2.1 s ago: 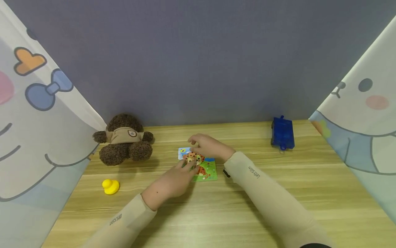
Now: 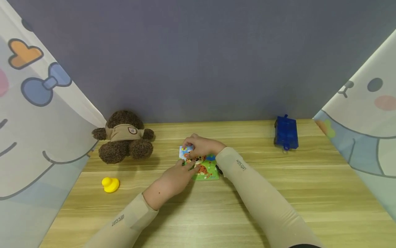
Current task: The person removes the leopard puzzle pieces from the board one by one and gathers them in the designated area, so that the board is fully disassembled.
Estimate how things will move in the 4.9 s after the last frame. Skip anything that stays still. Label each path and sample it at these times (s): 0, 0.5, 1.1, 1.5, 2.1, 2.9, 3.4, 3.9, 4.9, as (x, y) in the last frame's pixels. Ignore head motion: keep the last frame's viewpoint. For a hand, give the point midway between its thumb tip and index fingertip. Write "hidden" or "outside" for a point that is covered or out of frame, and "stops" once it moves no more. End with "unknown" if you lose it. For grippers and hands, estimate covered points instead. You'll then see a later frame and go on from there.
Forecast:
puzzle corner piece with sky and yellow logo: (186, 149) (186, 149) (186, 150) (186, 149) (189, 145) (222, 140) (228, 148) stops
right hand: (182, 155) (182, 155) (182, 152) (182, 149) (186, 141) (221, 136) (227, 145) (229, 146) (208, 134)

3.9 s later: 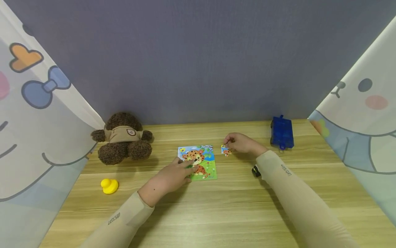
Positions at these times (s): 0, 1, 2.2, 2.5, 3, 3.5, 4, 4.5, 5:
right hand: (226, 146) (206, 134) (190, 149) (190, 151) stops

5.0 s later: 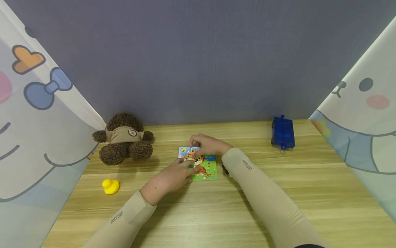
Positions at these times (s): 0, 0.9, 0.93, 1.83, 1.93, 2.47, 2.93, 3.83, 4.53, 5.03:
puzzle edge piece with leopard forehead: (195, 150) (194, 149) (194, 150) (197, 145) (200, 143) (221, 139) (237, 144) (239, 149) stops
left hand: (195, 179) (195, 178) (195, 178) (195, 178) (196, 178) (198, 176) (204, 177) stops
right hand: (189, 154) (191, 151) (191, 151) (193, 140) (195, 138) (218, 135) (235, 140) (239, 146) (234, 136) (215, 135)

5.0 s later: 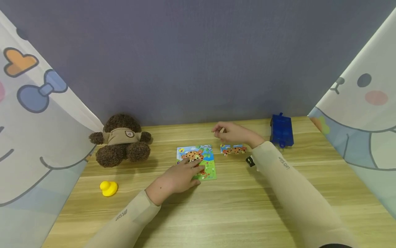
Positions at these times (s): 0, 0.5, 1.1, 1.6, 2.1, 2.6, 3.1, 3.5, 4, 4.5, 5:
blue-green puzzle corner piece: (207, 150) (207, 150) (207, 150) (206, 150) (205, 149) (204, 149) (204, 148) (207, 143) (239, 135) (253, 147) (254, 148)
right hand: (213, 134) (201, 150) (200, 154) (199, 155) (199, 155) (199, 154) (199, 150) (203, 142) (236, 132) (253, 145) (253, 146)

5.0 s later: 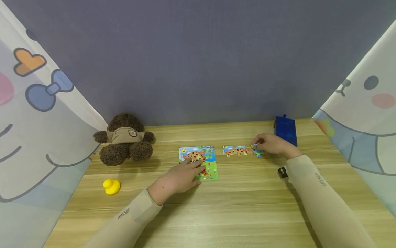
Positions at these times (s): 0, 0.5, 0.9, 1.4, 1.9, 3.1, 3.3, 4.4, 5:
left hand: (203, 178) (203, 178) (203, 176) (204, 176) (191, 177) (186, 184) stops
right hand: (256, 148) (254, 148) (247, 143) (211, 142) (189, 146) (181, 160) (183, 163) stops

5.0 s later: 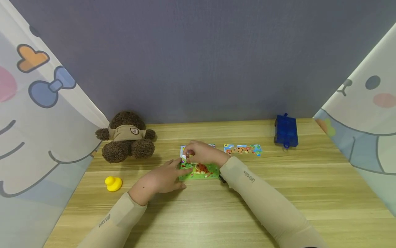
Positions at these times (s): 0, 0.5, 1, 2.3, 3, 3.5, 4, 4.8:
puzzle edge piece with leopard cheek: (187, 158) (189, 157) (199, 145) (230, 157) (230, 158) (230, 160) (231, 160) hidden
right hand: (184, 162) (185, 160) (196, 144) (226, 157) (227, 159) (227, 159) (219, 140) (191, 151)

